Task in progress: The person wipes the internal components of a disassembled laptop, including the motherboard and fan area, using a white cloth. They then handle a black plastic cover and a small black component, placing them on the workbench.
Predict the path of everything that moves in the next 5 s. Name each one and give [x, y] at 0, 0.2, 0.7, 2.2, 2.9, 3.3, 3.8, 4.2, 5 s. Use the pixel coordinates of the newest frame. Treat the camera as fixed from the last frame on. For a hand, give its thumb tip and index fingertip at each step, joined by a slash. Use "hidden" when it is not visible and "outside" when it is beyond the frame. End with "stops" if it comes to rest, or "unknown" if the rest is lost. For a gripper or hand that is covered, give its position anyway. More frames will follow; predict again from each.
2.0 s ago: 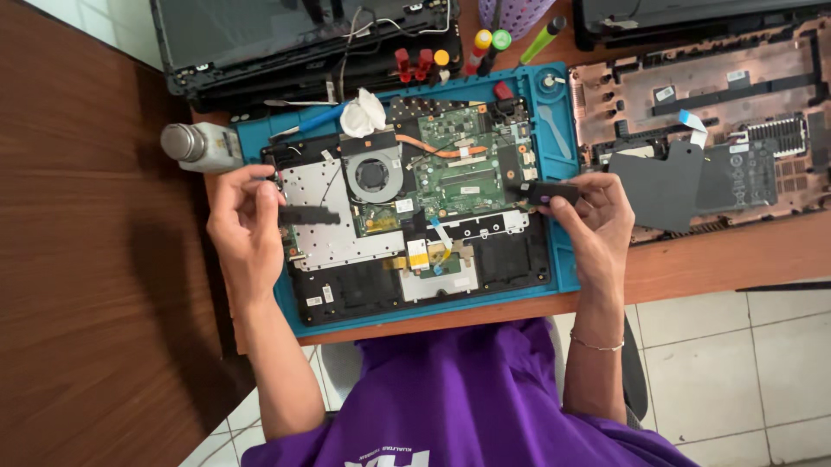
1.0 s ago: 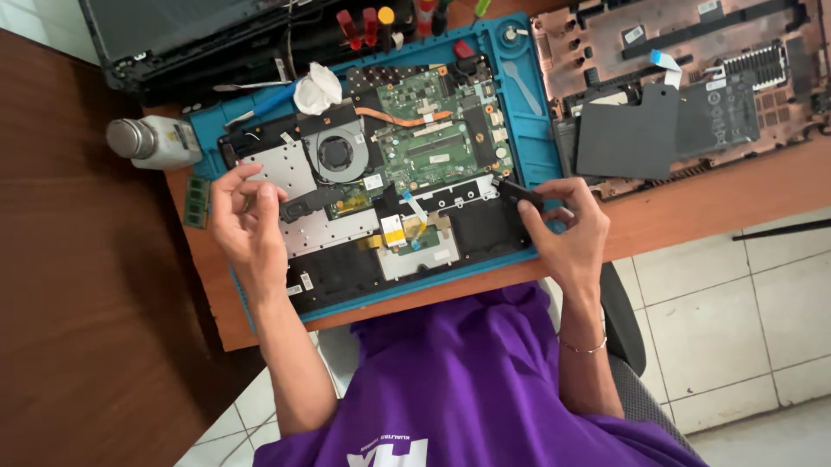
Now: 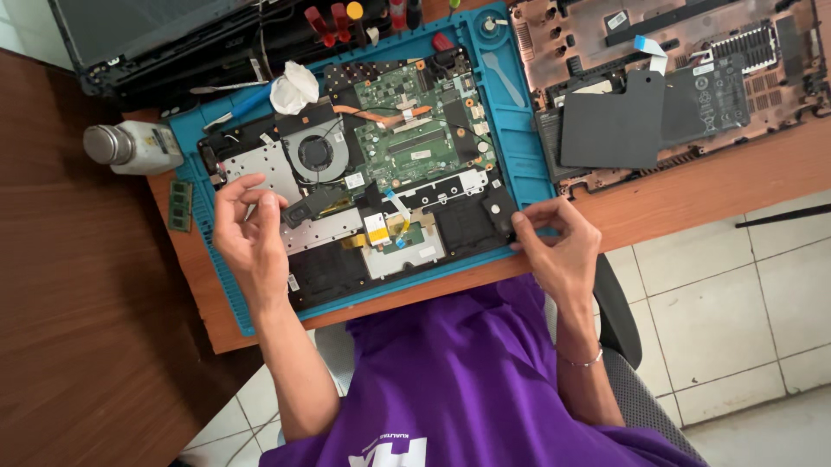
long black laptop speaker: [316, 205] [317, 204] [316, 203] [203, 250] [250, 119] [393, 39] [510, 15] [438, 133] [401, 175]
short black laptop speaker: [500, 211] [499, 209] [502, 205] [485, 226] [485, 208] [477, 199] [266, 211] [224, 193] [227, 121]
left hand: [270, 196]/[261, 181] [273, 196]/[263, 181] [272, 197]/[262, 180] [302, 176]/[254, 125] [511, 226]/[473, 189] [492, 214]/[474, 196] [270, 210]/[247, 185] [217, 200]/[204, 189] [212, 115]/[213, 112]
right hand: [517, 213]/[523, 213] [514, 212]/[520, 214] [503, 220]/[512, 193] [345, 218]/[347, 197] [414, 89]/[397, 24] [484, 29]/outside [552, 26]/[566, 2] [496, 117]/[522, 105] [466, 175]/[479, 173]

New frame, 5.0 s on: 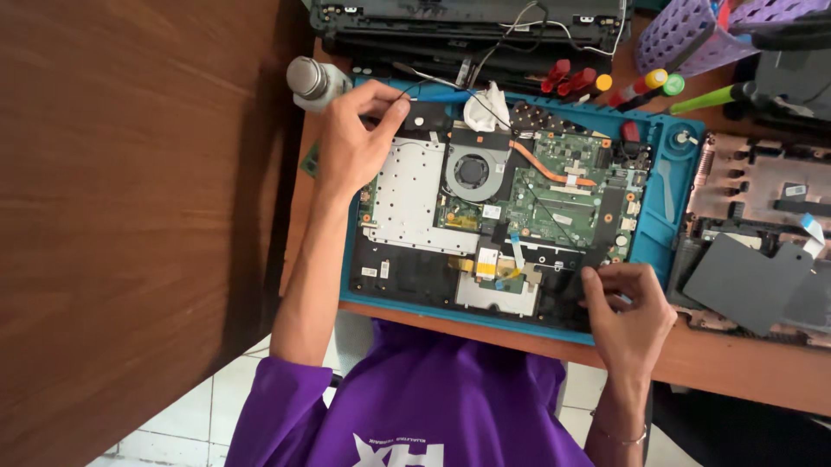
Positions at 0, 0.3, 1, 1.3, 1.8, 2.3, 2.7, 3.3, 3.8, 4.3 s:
short black laptop speaker: [421, 119] [422, 118] [423, 115] [427, 115] [425, 114] [401, 133] [400, 135] [390, 143] [385, 159] [389, 158]
left hand: [404, 104]/[403, 100] [404, 101]/[403, 90] [396, 96]/[399, 88] [401, 100]/[399, 93] [398, 102]/[397, 90] [391, 95]/[394, 92] [393, 95]/[398, 96] [391, 102]/[393, 108] [403, 114]/[396, 124] [406, 118]/[398, 125]
right hand: [588, 269]/[601, 273] [588, 270]/[606, 272] [453, 144]/[448, 102] [445, 140]/[444, 100] [441, 135]/[442, 96] [500, 138]/[500, 81] [519, 151]/[524, 111] [529, 146]/[538, 114] [540, 139]/[550, 124] [542, 138]/[549, 123]

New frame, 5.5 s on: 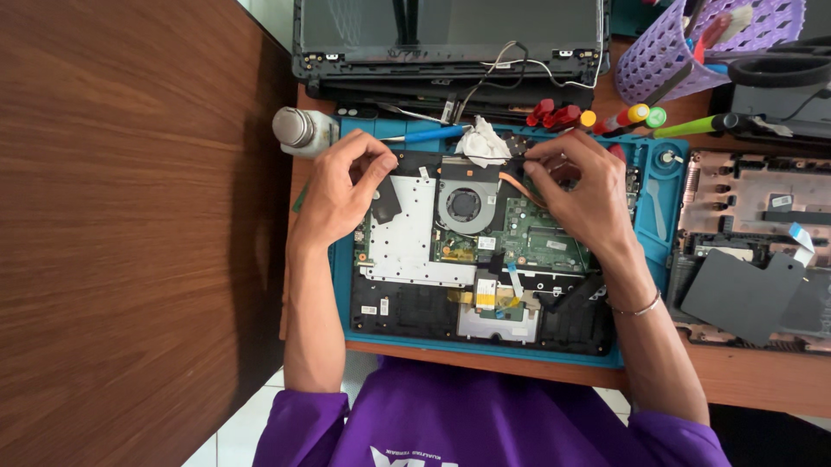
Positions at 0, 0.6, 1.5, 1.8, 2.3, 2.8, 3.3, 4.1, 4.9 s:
short black laptop speaker: [386, 200] [388, 199] [392, 199] [391, 202] [384, 195] [380, 194] [378, 179] [403, 158] [406, 158]
left hand: [395, 159]/[386, 164] [395, 157]/[388, 163] [399, 168]/[393, 165] [397, 170]/[392, 169] [393, 164]/[387, 161] [389, 158]/[380, 158] [384, 147]/[373, 145] [389, 147]/[378, 142] [389, 153]/[388, 142]
right hand: [529, 166]/[532, 153] [532, 164]/[535, 153] [541, 159]/[548, 150] [544, 159]/[549, 150] [540, 163]/[542, 155] [541, 161]/[545, 152] [538, 159]/[539, 150] [543, 157]/[546, 146] [534, 170]/[537, 159]

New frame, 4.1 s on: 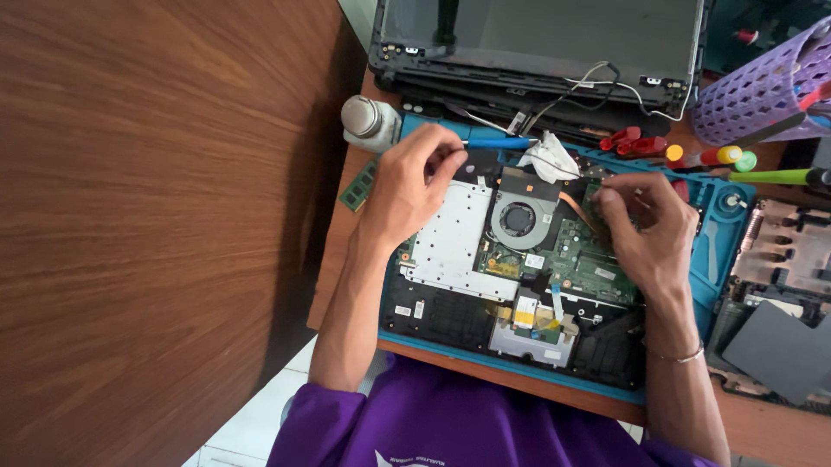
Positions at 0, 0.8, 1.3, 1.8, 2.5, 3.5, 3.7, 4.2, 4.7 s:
long black laptop speaker: [617, 324] [617, 324] [617, 324] [617, 324] [617, 324] [617, 324] [617, 324] [625, 343] [622, 349]
short black laptop speaker: [475, 167] [476, 168] [445, 201] [406, 281] [396, 343] [443, 317] [454, 313] [458, 307] [460, 305]
left hand: [464, 154]/[454, 148] [460, 160]/[462, 150] [439, 188]/[438, 181] [386, 267]/[388, 257] [377, 326]/[378, 318] [427, 298]/[426, 292] [438, 294]/[433, 290] [444, 289]/[441, 285] [448, 289]/[442, 285]
right hand: [607, 191]/[612, 181] [596, 202]/[601, 192] [593, 208]/[599, 198] [551, 254]/[550, 244] [511, 305]/[512, 298] [584, 279]/[593, 277] [600, 292]/[604, 278] [608, 339]/[653, 334] [607, 337]/[647, 328]

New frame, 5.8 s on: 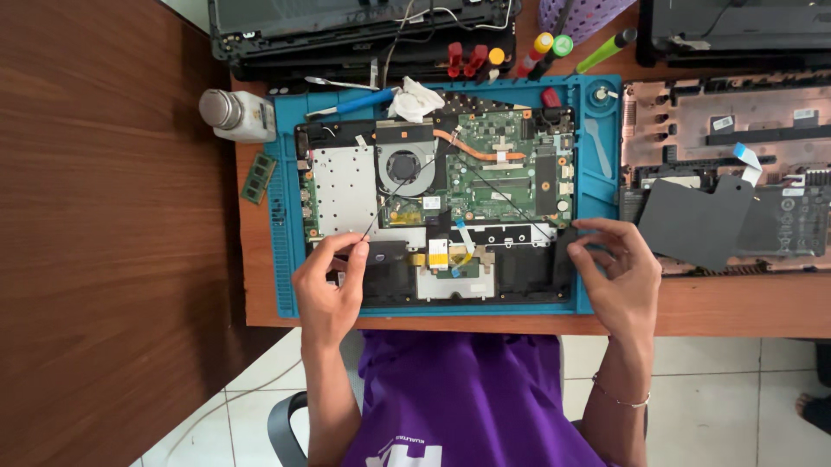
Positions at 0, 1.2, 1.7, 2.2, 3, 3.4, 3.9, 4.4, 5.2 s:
short black laptop speaker: [384, 254] [397, 261] [406, 259] [407, 260] [422, 268] [422, 267] [418, 268] [391, 299] [322, 296]
left hand: [363, 243]/[360, 238] [376, 252]/[373, 245] [384, 251]/[381, 244] [387, 250]/[384, 243] [400, 258]/[397, 251] [399, 258]/[396, 251] [394, 259]/[391, 251] [362, 289]/[361, 278] [302, 279]/[302, 272]
right hand: [572, 248]/[584, 224] [554, 264]/[572, 230] [554, 266]/[567, 238] [546, 275]/[565, 245] [558, 291]/[567, 250] [553, 293]/[565, 240] [553, 292]/[563, 239] [554, 286]/[562, 236] [553, 277]/[552, 248]

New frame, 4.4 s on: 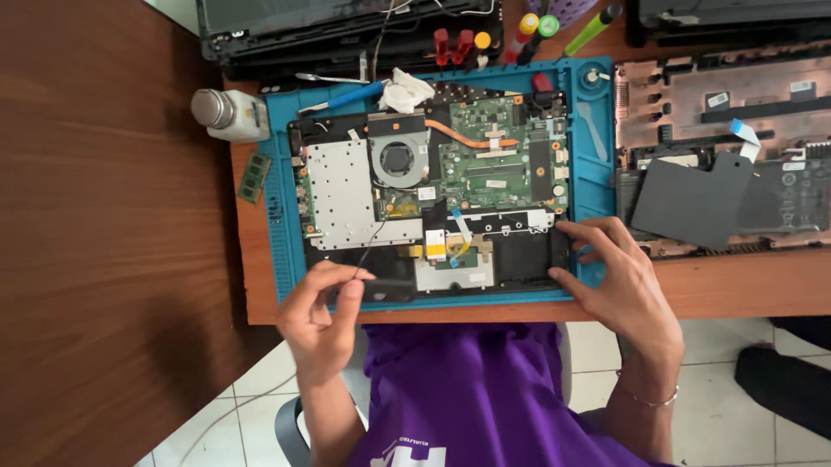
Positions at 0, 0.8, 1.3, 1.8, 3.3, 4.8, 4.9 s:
short black laptop speaker: [387, 291] [319, 290] [320, 275] stops
left hand: [358, 281]/[356, 271] [299, 274]/[298, 267] [419, 256]/[422, 247] [495, 246]/[509, 239] [486, 242]/[503, 232] stops
right hand: [553, 271]/[559, 220] [552, 262]/[549, 232] [553, 263]/[545, 234] [549, 262]/[545, 235] [555, 263]/[536, 235] [558, 271]/[530, 232] [558, 271]/[530, 231]

